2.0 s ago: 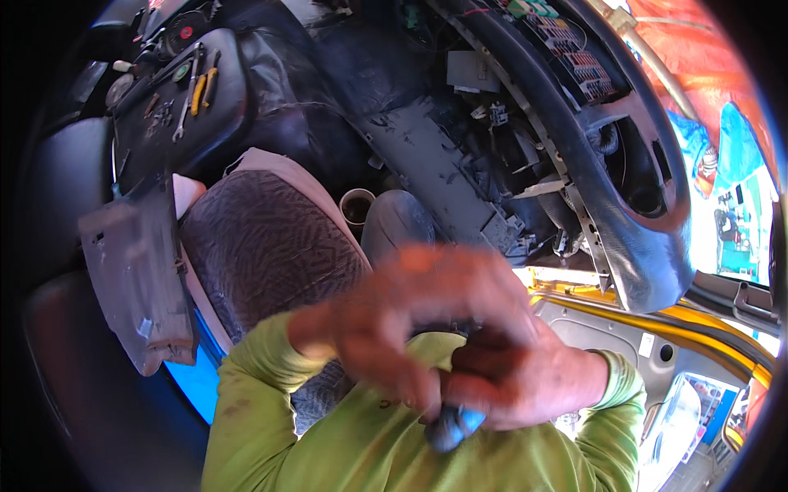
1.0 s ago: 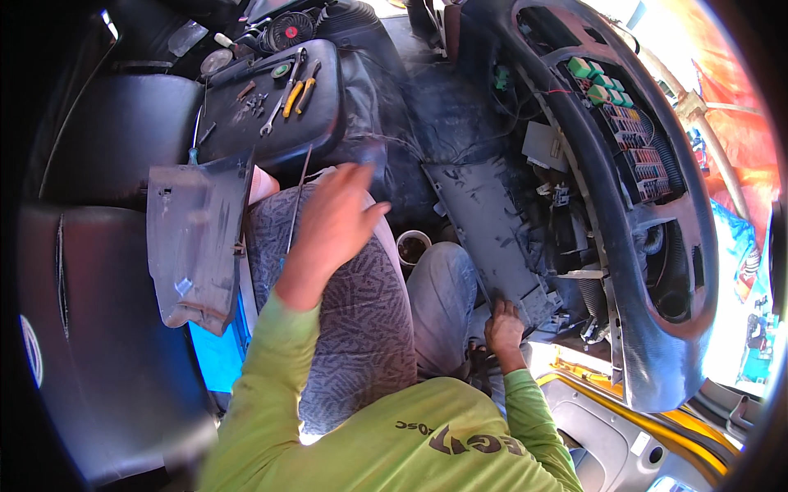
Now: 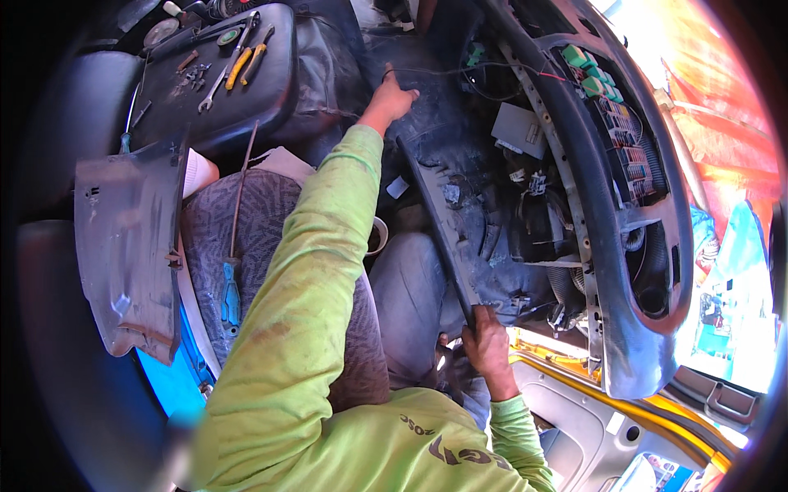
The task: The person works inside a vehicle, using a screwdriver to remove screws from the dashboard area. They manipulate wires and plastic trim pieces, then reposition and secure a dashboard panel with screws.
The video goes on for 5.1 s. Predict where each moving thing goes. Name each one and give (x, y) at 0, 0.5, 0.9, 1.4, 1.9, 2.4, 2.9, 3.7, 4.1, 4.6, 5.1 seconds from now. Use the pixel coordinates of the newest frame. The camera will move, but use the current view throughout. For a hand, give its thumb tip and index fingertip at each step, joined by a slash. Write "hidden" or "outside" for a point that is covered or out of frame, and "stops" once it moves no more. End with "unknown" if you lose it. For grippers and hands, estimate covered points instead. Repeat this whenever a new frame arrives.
black plastic dashboard panel: (441, 228) (479, 196) (481, 181) (495, 154) (513, 161) (521, 155) (527, 154) (543, 155) (539, 149) (533, 145) (531, 146)
left hand: (420, 94)/(386, 72) (443, 89)/(432, 80) (460, 91)/(444, 70) (434, 122)/(432, 134) (466, 137)/(476, 145) (470, 127)/(478, 135) (478, 130)/(487, 141) (489, 120)/(483, 135) (485, 124)/(488, 132) (481, 127)/(490, 132) (478, 125)/(489, 129)
right hand: (470, 328)/(475, 312) (534, 292)/(539, 275) (547, 280)/(555, 264) (559, 243)/(573, 233) (573, 261)/(585, 231) (576, 194)/(583, 148) (555, 141)/(533, 96) (561, 142)/(552, 89) (547, 144)/(555, 100) (542, 149)/(554, 105) (546, 151)/(554, 104)

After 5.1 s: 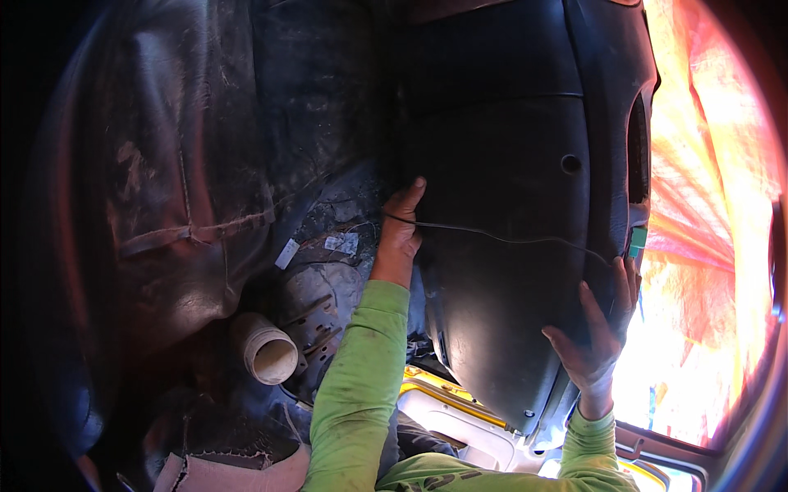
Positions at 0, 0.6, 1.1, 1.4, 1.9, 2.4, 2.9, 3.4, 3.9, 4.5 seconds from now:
black plastic dashboard panel: (502, 258) (514, 256) (501, 278) (475, 283) (490, 258) (499, 256) (508, 260) (496, 278) (490, 296) hidden
left hand: (420, 180)/(425, 180) (470, 205)/(418, 172) (419, 192)/(417, 195) (397, 199)/(409, 205) (395, 178)/(410, 186) (395, 170)/(410, 182) (432, 174)/(417, 172) (499, 202)/(456, 173) (522, 286)/(491, 192) unknown
right hand: (548, 324)/(585, 281) (555, 316)/(585, 280) (535, 345)/(570, 289) (527, 354)/(566, 296) (540, 341)/(568, 303) (554, 320)/(579, 289) (546, 327)/(572, 282) (544, 310)/(568, 275) (555, 300)/(571, 274) unknown

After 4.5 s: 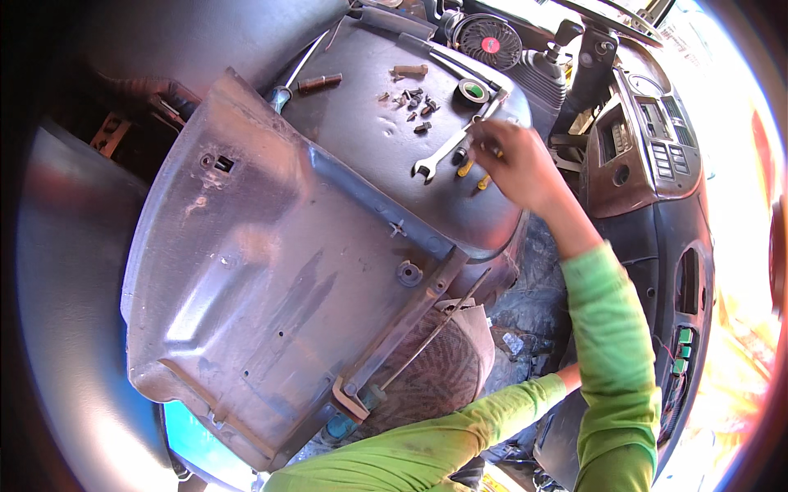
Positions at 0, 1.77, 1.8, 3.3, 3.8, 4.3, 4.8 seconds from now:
black plastic dashboard panel: hidden hidden hidden (613, 360) (551, 374) (556, 376) (558, 378)
small black trim clip: hidden (456, 104) (457, 106) hidden hidden (655, 274) (651, 284)
right hand: (478, 156)/(475, 138) (465, 98)/(455, 91) (464, 100)/(455, 93) (446, 193)/(450, 183) (481, 220)/(480, 206) (662, 274)/(659, 274) (659, 278)/(655, 280)

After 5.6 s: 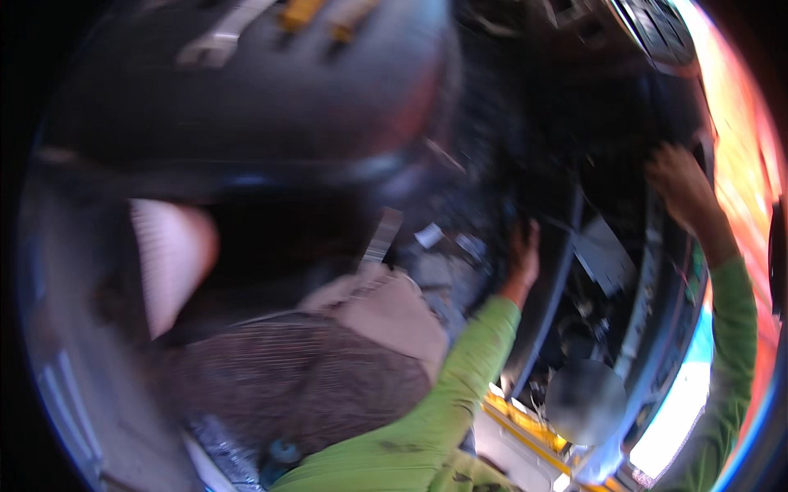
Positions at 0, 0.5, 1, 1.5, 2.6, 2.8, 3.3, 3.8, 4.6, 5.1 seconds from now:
black plastic dashboard panel: (550, 283) (546, 259) (548, 255) hidden (537, 278) (539, 286) (544, 305) (548, 280) (543, 282) (542, 281)
small black trim clip: (648, 176) (645, 176) (649, 182) (647, 178) hidden hidden outside stops
small metal screw: hidden hidden hidden hidden hidden hidden outside outside (591, 22) (658, 160)
right hand: (660, 179)/(654, 176) (659, 186)/(656, 189) (659, 193)/(656, 196) (660, 195)/(657, 195) outside outside unknown

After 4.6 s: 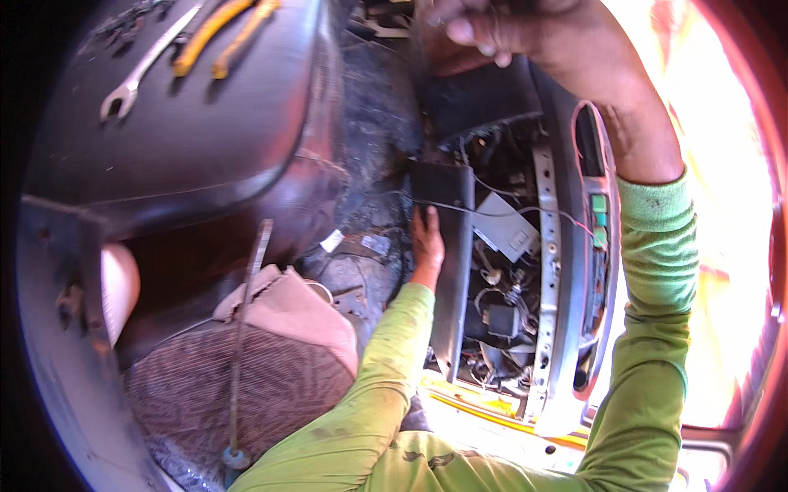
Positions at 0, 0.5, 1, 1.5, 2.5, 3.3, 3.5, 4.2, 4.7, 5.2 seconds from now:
small metal screw: (441, 22) (542, 130) (528, 135) (528, 144) (524, 138) outside outside hidden hidden hidden
right hand: (459, 41)/(442, 31) (559, 142)/(554, 142) (550, 144)/(545, 147) (542, 145)/(539, 149) (539, 151)/(536, 152) outside outside outside outside outside

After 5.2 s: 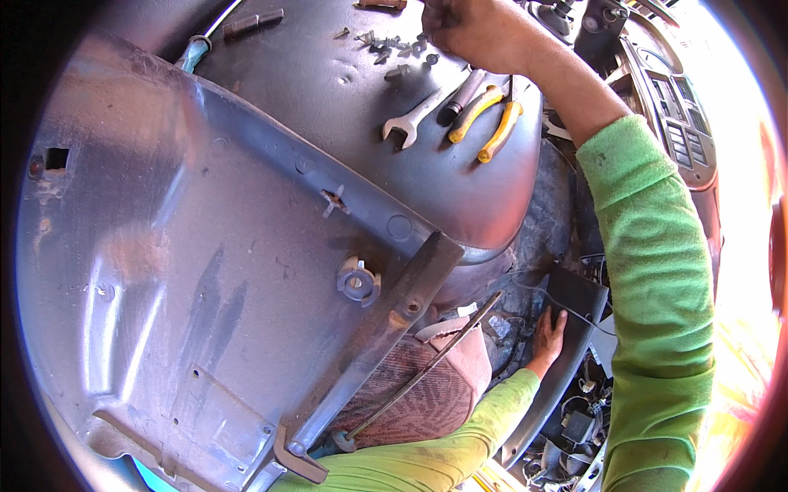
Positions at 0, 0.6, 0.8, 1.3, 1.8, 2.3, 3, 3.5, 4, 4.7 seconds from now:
black plastic dashboard panel: (566, 357) (567, 358) (567, 358) (567, 359) (559, 373) (548, 390) (560, 340) (562, 356) (556, 358) (549, 346)
small black trim clip: (432, 58) (432, 58) (431, 58) (532, 95) (623, 322) (590, 328) hidden hidden hidden hidden
right hand: (439, 29)/(445, 32) (435, 32)/(431, 31) (439, 49)/(447, 48) (544, 106)/(540, 95) (623, 329)/(627, 319) (590, 347)/(594, 340) (595, 320)/(602, 322) (530, 397)/(552, 382) (505, 431)/(518, 416) (490, 418)/(499, 406)

